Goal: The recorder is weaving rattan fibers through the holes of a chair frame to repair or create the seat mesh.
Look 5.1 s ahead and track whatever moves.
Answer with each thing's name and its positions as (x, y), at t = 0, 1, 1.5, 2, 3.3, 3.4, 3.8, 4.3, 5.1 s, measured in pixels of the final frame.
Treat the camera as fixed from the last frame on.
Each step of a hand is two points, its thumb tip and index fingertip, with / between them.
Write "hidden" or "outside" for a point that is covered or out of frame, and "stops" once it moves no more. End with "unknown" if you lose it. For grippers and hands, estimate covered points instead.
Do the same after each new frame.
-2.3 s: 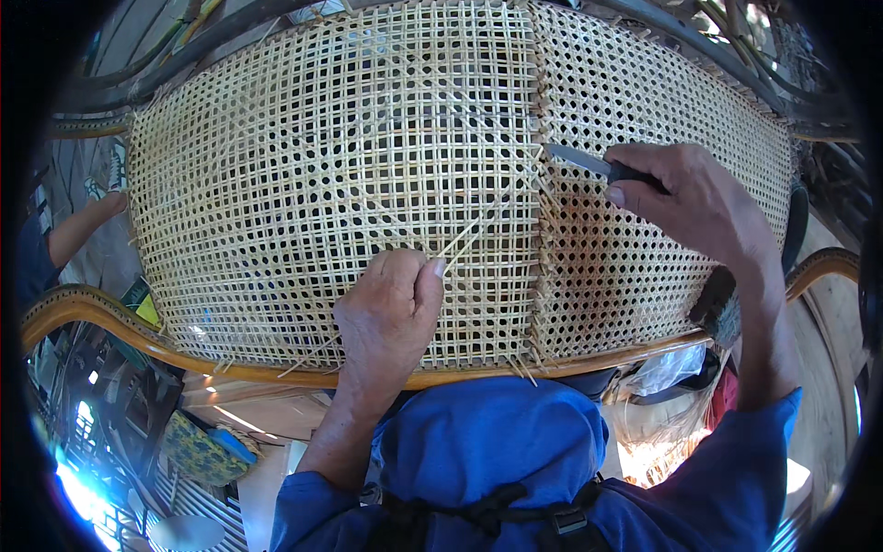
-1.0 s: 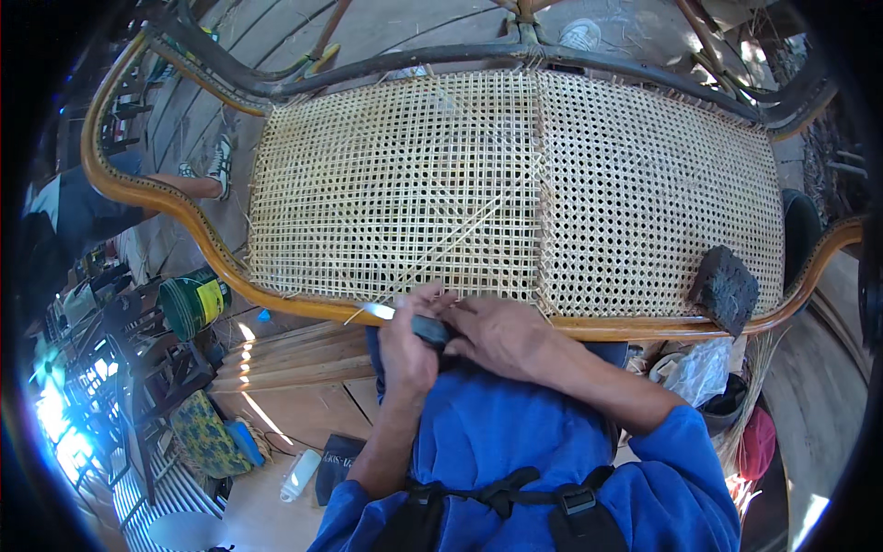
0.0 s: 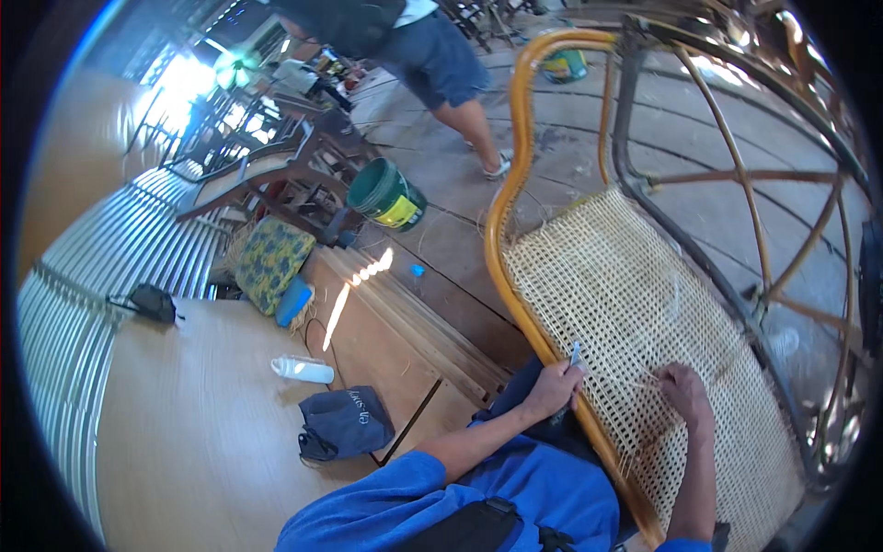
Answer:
dark-handled knife: (570, 373) (579, 376) (581, 384) (584, 379) (587, 388) (587, 391) (658, 379) (648, 367) (657, 347)
thin rattan strand: (628, 384) (645, 378) (649, 377) (649, 375) (665, 375) (665, 379) (716, 371) (686, 360) (668, 353)
left hand: (582, 365)/(577, 384) (585, 353)/(592, 373) (593, 365)/(597, 378) (592, 361)/(598, 376) (599, 366)/(604, 379) (603, 370)/(606, 384) (678, 371)/(672, 382) (675, 353)/(669, 367) (654, 352)/(653, 353)
right hand: (663, 379)/(661, 377) (706, 349)/(704, 353) (707, 349)/(706, 352) (712, 348)/(709, 351) (723, 351)/(720, 355) (730, 354)/(727, 358) (760, 355)/(757, 357) (692, 361)/(691, 361) (671, 356)/(674, 356)

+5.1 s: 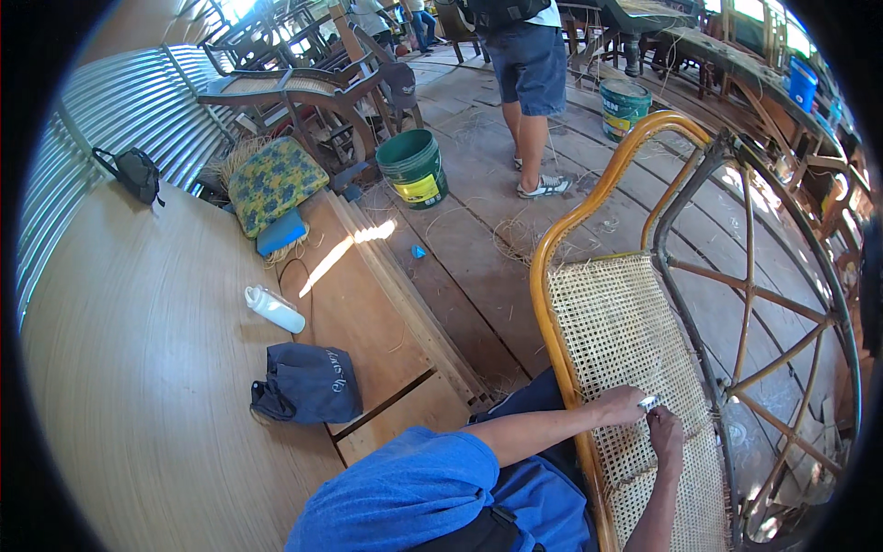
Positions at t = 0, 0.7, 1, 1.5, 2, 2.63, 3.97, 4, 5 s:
dark-handled knife: (643, 404) (633, 390) (634, 416) (639, 395) (631, 390) (619, 383) (633, 406) (636, 412) (605, 391)
thin rattan strand: (648, 413) (652, 410) (648, 429) (650, 443) (643, 435) (643, 435) (635, 419) (637, 422) (640, 436)
left hand: (639, 408)/(637, 408) (629, 397)/(622, 402) (630, 412)/(619, 411) (649, 425)/(645, 423) (640, 428)/(635, 426) (641, 414)/(632, 415) (631, 402)/(614, 392) (633, 405)/(617, 396) (629, 424)/(623, 424)
right hand: (650, 415)/(652, 416) (666, 417)/(666, 423) (661, 436)/(662, 438) (653, 446)/(653, 450) (651, 442)/(646, 448) (645, 439)/(646, 446) (638, 421)/(636, 422) (642, 424)/(640, 427) (642, 440)/(642, 448)

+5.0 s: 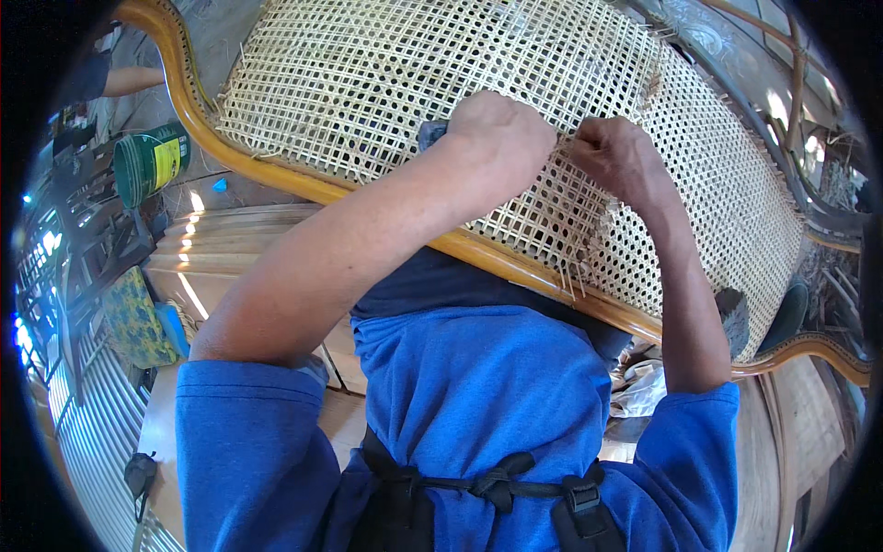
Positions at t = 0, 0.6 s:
dark-handled knife: (435, 135) (444, 119)

